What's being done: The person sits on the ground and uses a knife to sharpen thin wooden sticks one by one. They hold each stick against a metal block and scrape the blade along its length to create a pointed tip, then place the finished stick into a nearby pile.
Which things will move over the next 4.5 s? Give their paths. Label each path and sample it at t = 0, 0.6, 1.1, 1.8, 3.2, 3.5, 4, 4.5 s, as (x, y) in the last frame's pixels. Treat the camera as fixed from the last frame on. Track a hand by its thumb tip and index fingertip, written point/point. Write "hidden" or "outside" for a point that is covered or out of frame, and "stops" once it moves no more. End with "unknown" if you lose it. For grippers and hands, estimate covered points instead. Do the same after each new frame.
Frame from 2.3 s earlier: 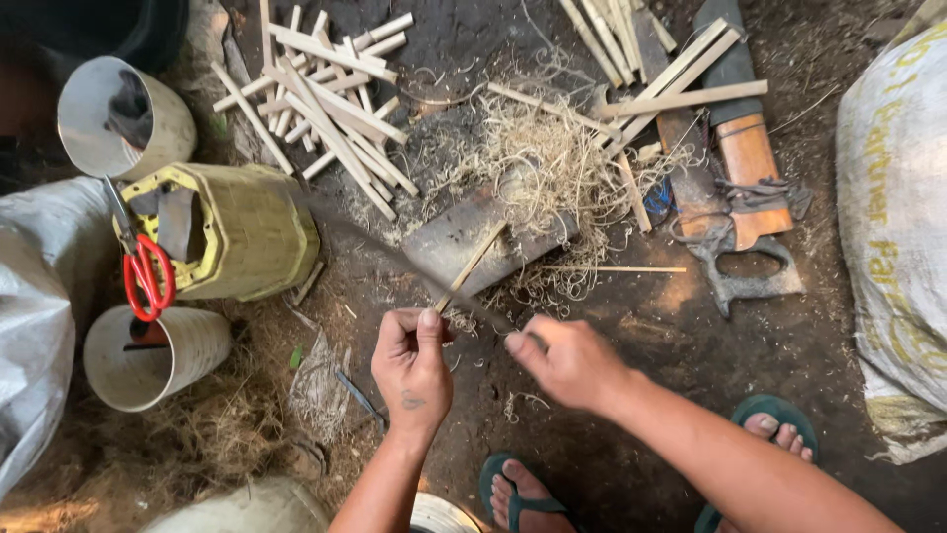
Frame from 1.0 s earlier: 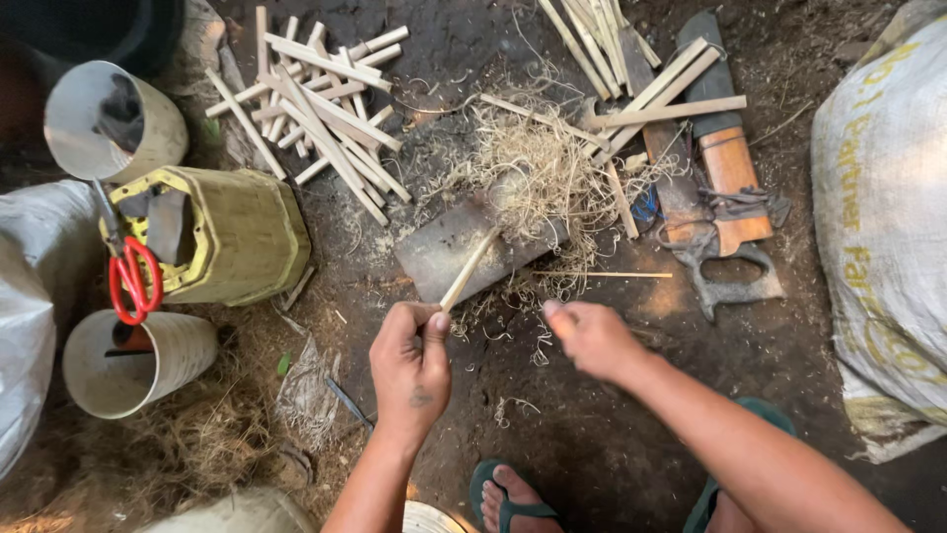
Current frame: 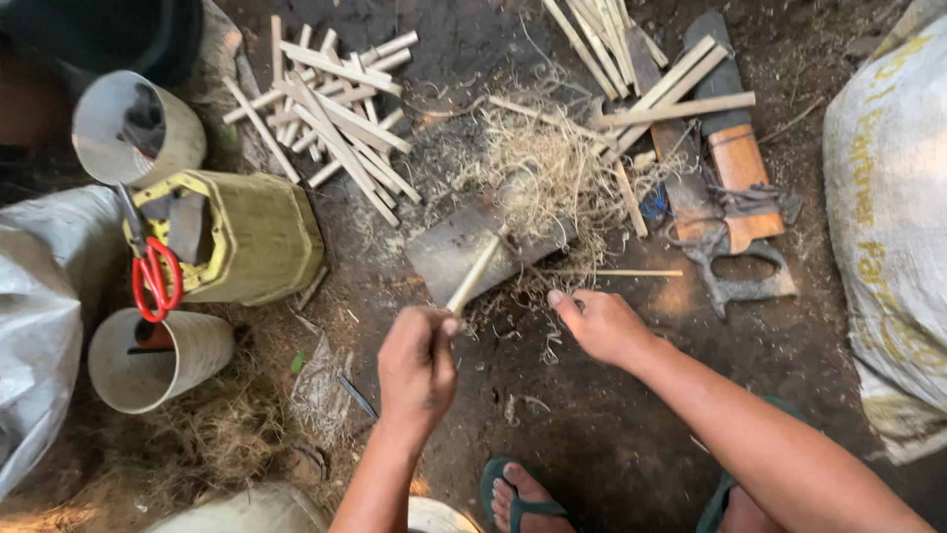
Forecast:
long dark-bladed knife: (511, 249) (473, 281) (515, 256) (415, 282) (518, 244) (518, 235) (518, 226) (508, 220)
thin pale wooden stick: (473, 275) (488, 267) (485, 275) (479, 268) (466, 271) (466, 269) (450, 267) (453, 268)
left hand: (454, 316)/(451, 329) (464, 322)/(459, 320) (471, 324)/(464, 322) (442, 307)/(442, 322) (425, 301)/(434, 320) (441, 291)/(448, 281) (436, 287)/(431, 267) (439, 285)/(434, 269)
right hand: (548, 296)/(570, 319) (545, 336)/(565, 348) (562, 306)/(581, 333) (524, 358)/(540, 371) (559, 299)/(580, 328) (571, 297)/(592, 314) (570, 291)/(582, 324) (553, 283)/(569, 315)

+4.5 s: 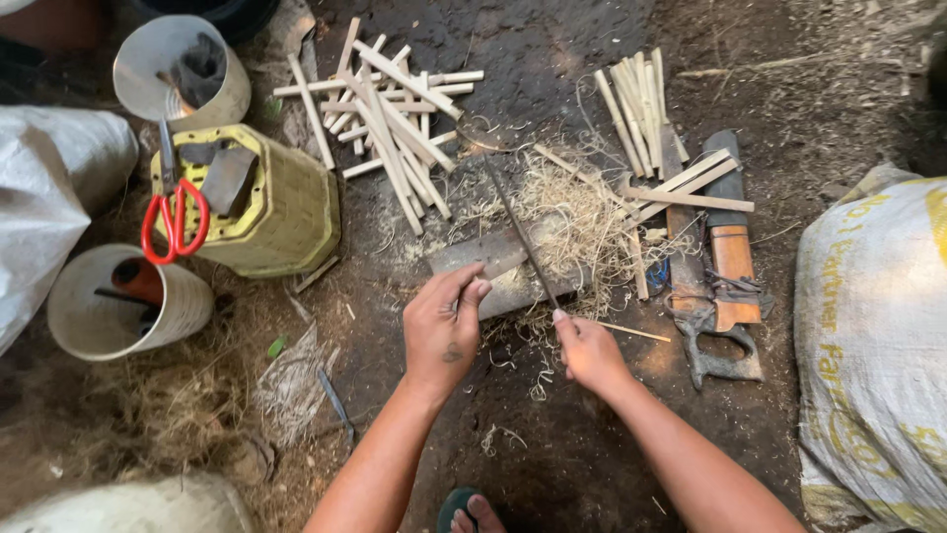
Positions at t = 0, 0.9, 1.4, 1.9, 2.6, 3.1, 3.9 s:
long dark-bladed knife: (525, 244) (527, 245) (531, 247) (539, 255) (481, 271) (528, 261) (542, 280)
thin pale wooden stick: (499, 268) (499, 272) (504, 274) (504, 277) (513, 275) stops
left hand: (482, 281)/(479, 265) (487, 287)/(486, 272) (485, 301)/(483, 281) (482, 311)/(485, 297) stops
right hand: (556, 311)/(562, 344) (567, 311)/(571, 346) (566, 320)/(574, 356) (572, 313)/(581, 351) (550, 351)/(553, 380) (569, 346)/(571, 375) (568, 336)/(577, 364)

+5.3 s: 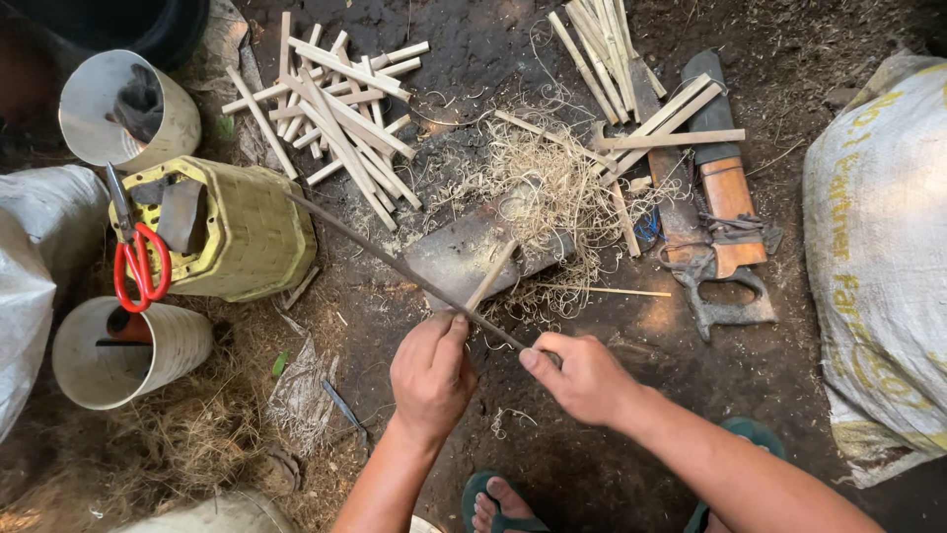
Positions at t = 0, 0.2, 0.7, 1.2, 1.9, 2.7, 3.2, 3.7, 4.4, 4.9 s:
long dark-bladed knife: (417, 278) (533, 255) (526, 257) (506, 273) (516, 263) (454, 265) (462, 278) (433, 274) (446, 279) (451, 270)
thin pale wooden stick: (490, 277) (486, 283) (492, 285) (490, 286) (480, 287) (481, 283) (481, 280) (486, 280) (481, 278) (468, 275)
left hand: (455, 331)/(458, 317) (455, 324)/(459, 317) (470, 334)/(472, 327) (461, 328)/(464, 323) (464, 325)/(456, 327) (458, 324)/(448, 329) (463, 324)/(452, 332) (464, 321)/(455, 327) (457, 323)/(449, 328) (437, 313)/(431, 314)
right hand: (533, 355)/(550, 372) (564, 309)/(578, 337) (571, 315)/(577, 339) (559, 329)/(569, 350) (556, 318)/(571, 340) (527, 342)/(543, 353) (532, 347)/(543, 357) (542, 342)/(553, 352) (535, 351)/(547, 362) (531, 348)/(549, 364)

